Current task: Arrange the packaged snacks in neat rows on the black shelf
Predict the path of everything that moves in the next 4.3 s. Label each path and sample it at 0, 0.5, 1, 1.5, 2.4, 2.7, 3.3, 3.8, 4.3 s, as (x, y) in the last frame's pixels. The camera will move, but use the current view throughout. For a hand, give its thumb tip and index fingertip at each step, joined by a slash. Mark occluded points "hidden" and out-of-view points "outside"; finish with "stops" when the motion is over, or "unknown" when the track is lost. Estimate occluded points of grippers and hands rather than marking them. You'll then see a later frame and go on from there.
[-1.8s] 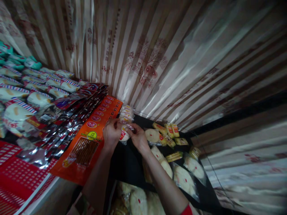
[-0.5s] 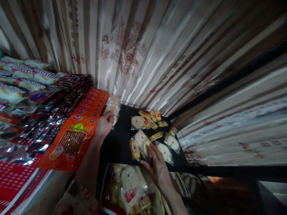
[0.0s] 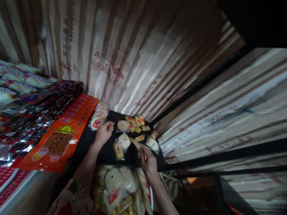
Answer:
round white cracker packet with red label: (137, 145) (136, 170) (120, 174) (107, 161) (94, 131) stops
left hand: (112, 125)/(114, 125) (125, 161)/(120, 148) (112, 165)/(110, 161) (100, 159)/(98, 156) (96, 146)/(100, 134) (96, 145)/(99, 133) (97, 145)/(100, 136) (96, 147)/(102, 143) (96, 151)/(103, 147)
right hand: (141, 151)/(138, 146) (144, 165)/(138, 166) (124, 180)/(122, 171) (112, 159)/(116, 156) (102, 132)/(101, 130) (102, 130)/(102, 127) (109, 135)/(107, 129) (128, 154)/(125, 145) (138, 143)/(134, 141)

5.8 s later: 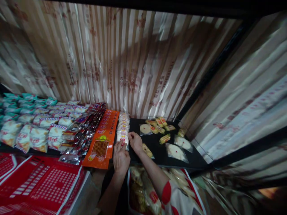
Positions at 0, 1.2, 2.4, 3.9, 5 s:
round white cracker packet with red label: (145, 128) (146, 127) (125, 148) (122, 145) (120, 143)
left hand: (123, 151)/(127, 144) (124, 149)/(127, 144) (122, 151)/(119, 144) (124, 148)/(125, 143) (123, 145)/(124, 141)
right hand: (130, 136)/(128, 135) (152, 127)/(151, 129) (128, 142)/(129, 142) (116, 131)/(119, 124) (118, 125)/(119, 121)

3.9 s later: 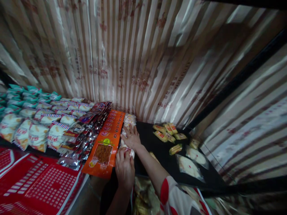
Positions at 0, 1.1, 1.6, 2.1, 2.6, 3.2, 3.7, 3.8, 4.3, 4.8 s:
round white cracker packet with red label: (189, 167) (189, 167) (189, 167) (182, 170) (184, 173) (142, 168) (137, 159) (136, 161) (138, 155) (127, 160)
left hand: (129, 156)/(130, 150) (128, 152)/(129, 147) (129, 154)/(131, 151) (133, 162)/(136, 158) (130, 165)/(134, 161) (136, 174)/(137, 170) (131, 166)/(131, 162) (131, 166)/(130, 160) (127, 163)/(127, 156) (126, 162)/(125, 156)
right hand: (121, 135)/(124, 127) (123, 129)/(124, 123) (162, 150)/(159, 144) (181, 177)/(182, 167) (191, 186)/(185, 172) (147, 169)/(147, 153) (143, 162)/(145, 164) (141, 163)/(143, 168) (146, 159)/(147, 156) (131, 153)/(131, 151)

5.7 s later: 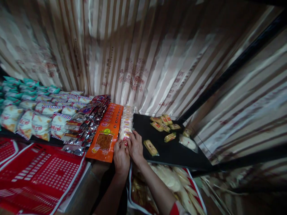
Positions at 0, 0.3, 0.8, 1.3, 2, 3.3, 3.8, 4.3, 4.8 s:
round white cracker packet with red label: hidden hidden hidden hidden (150, 181) (166, 148) (152, 122) (141, 114) (139, 113)
left hand: (125, 146)/(126, 141) (125, 145)/(127, 139) (125, 145)/(127, 139) (137, 156)/(142, 154) (137, 157)/(142, 157) (159, 150)/(156, 146) (147, 127)/(146, 123) (144, 122)/(142, 118) (142, 121)/(141, 118)
right hand: (129, 139)/(127, 134) (129, 137)/(127, 132) (133, 141)/(130, 135) (161, 179)/(157, 172) (158, 189)/(150, 183) (177, 146)/(169, 147) (155, 124)/(154, 123) (144, 116)/(145, 115) (141, 116)/(142, 115)

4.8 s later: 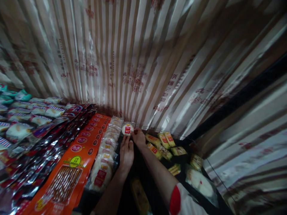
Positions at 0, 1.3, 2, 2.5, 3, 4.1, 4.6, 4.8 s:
round white cracker packet with red label: hidden hidden outside outside (153, 206) (126, 134) stops
left hand: (130, 142)/(131, 136) (144, 202)/(154, 196) outside outside (143, 184)/(140, 171) (131, 147)/(133, 140) stops
right hand: (132, 132)/(133, 131) outside/(161, 212) outside outside (161, 198)/(160, 193) (133, 134)/(132, 135) stops

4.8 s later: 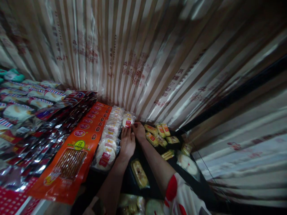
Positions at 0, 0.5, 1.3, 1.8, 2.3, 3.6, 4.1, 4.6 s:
round white cracker packet with red label: outside outside outside outside (165, 190) (136, 138) (128, 127) (127, 127)
left hand: (132, 133)/(132, 128) (138, 145)/(141, 140) outside outside (164, 198)/(162, 180) (139, 151)/(140, 140) (134, 140)/(133, 133) (133, 138)/(131, 132)
right hand: (132, 125)/(133, 124) (145, 141)/(143, 137) outside/(154, 207) outside/(167, 207) (177, 202)/(172, 181) (140, 143)/(140, 142) (132, 131)/(133, 130) (131, 132)/(133, 130)

